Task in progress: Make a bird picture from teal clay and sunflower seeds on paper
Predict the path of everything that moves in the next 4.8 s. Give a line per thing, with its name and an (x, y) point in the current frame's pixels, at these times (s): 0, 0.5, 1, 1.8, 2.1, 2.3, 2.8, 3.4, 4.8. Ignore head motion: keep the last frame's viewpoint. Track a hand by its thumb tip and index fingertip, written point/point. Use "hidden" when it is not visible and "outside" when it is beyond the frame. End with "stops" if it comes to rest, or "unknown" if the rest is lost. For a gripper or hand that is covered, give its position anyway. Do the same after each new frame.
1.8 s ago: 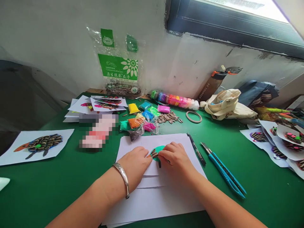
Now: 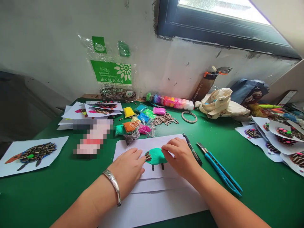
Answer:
bag of pink clay: (159, 111) (159, 111) (159, 111) (159, 111) (159, 111) (159, 111) (159, 111) (156, 113) (159, 122)
pile of sunflower seeds: (164, 119) (164, 119) (164, 119) (164, 119) (164, 119) (164, 119) (162, 117) (162, 121) (162, 129)
left hand: (141, 167)/(145, 165) (142, 168)/(148, 158) (142, 168)/(149, 159) (142, 168)/(147, 162) (142, 169)/(147, 160) (142, 170)/(147, 160) (143, 170)/(149, 160) (146, 172)/(149, 159) (143, 170)/(150, 159)
right hand: (164, 149)/(161, 153) (167, 144)/(165, 148) (169, 122)/(164, 124) (166, 127)/(164, 130) (156, 120)/(154, 122) (157, 123)/(155, 125) (168, 111)/(164, 109) (156, 107)/(154, 110) (169, 128)/(166, 128)

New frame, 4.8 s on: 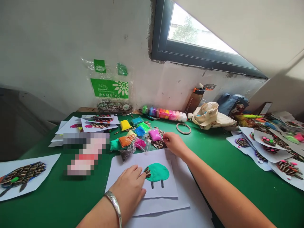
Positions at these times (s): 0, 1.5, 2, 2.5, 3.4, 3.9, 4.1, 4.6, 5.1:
striped sunflower seed: hidden (165, 139) (157, 167) (152, 170) (151, 171) stops
left hand: (141, 189)/(147, 175) (143, 193)/(148, 182) (143, 192)/(147, 181) (143, 189)/(148, 182) (144, 190)/(149, 180) (144, 189)/(149, 181) (144, 190)/(150, 180) stops
right hand: (166, 140)/(162, 141) (169, 144)/(164, 142) (160, 166)/(156, 165) (156, 168)/(152, 171) (155, 169)/(153, 174) (156, 168)/(153, 169) (157, 169)/(157, 176) (155, 169)/(156, 175) (159, 162)/(158, 168)

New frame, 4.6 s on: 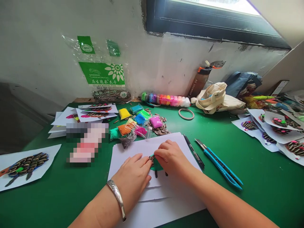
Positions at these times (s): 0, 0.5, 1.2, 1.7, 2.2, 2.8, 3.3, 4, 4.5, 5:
striped sunflower seed: hidden hidden (167, 131) (157, 157) (155, 158) (152, 160) (149, 160) (153, 159) stops
right hand: (157, 155)/(157, 160) (160, 148)/(159, 153) (170, 132)/(168, 135) (161, 156)/(162, 162) (160, 157)/(162, 162) (158, 159)/(159, 162) (154, 158)/(152, 163) (157, 155)/(156, 160) (158, 157)/(159, 162) (159, 157)/(158, 162)

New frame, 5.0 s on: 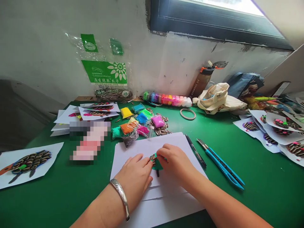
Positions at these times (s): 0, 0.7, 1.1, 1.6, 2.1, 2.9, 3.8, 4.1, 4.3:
right hand: (161, 156)/(160, 161) (159, 158)/(160, 164) (161, 156)/(160, 161) (163, 154)/(156, 155) (161, 158)/(158, 164) (160, 159)/(159, 162) (161, 159)/(161, 163) (160, 159)/(161, 165) (160, 158)/(158, 161)

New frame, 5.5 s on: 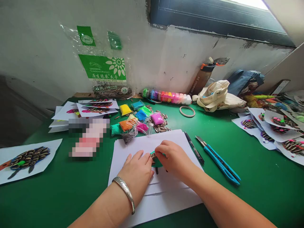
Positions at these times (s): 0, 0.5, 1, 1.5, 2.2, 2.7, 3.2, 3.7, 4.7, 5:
striped sunflower seed: hidden hidden (161, 129) (159, 124) (157, 155) (158, 154) (154, 155) stops
left hand: (150, 169)/(153, 163) (148, 170)/(153, 160) (147, 170)/(153, 161) (148, 168)/(153, 160) (147, 167)/(151, 164) (146, 166)/(147, 166) (145, 167)/(147, 165) (146, 167)/(148, 168) (146, 167)/(148, 166) (146, 158)/(146, 161)
right hand: (160, 152)/(158, 157) (171, 136)/(167, 139) (164, 129)/(161, 132) (162, 126)/(158, 127) (162, 155)/(158, 160) (163, 155)/(159, 160) (158, 154)/(155, 160) (161, 149)/(154, 150) (156, 156)/(156, 161) (162, 148)/(159, 154)

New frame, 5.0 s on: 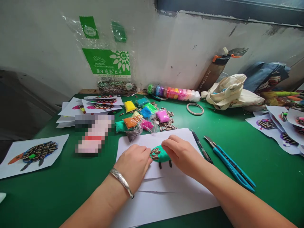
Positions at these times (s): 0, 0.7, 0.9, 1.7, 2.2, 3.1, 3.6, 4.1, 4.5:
striped sunflower seed: (157, 153) (160, 155) (159, 154) (158, 155) (166, 157) (160, 155) stops
left hand: (151, 157)/(150, 160) (155, 158)/(156, 158) stops
right hand: (168, 147)/(164, 153) (172, 162)/(163, 168) (173, 164)/(162, 168) (170, 165)/(159, 167) (170, 155)/(167, 159) (165, 153)/(162, 160) (170, 152)/(167, 158) (166, 155)/(166, 162) (174, 133)/(169, 136)

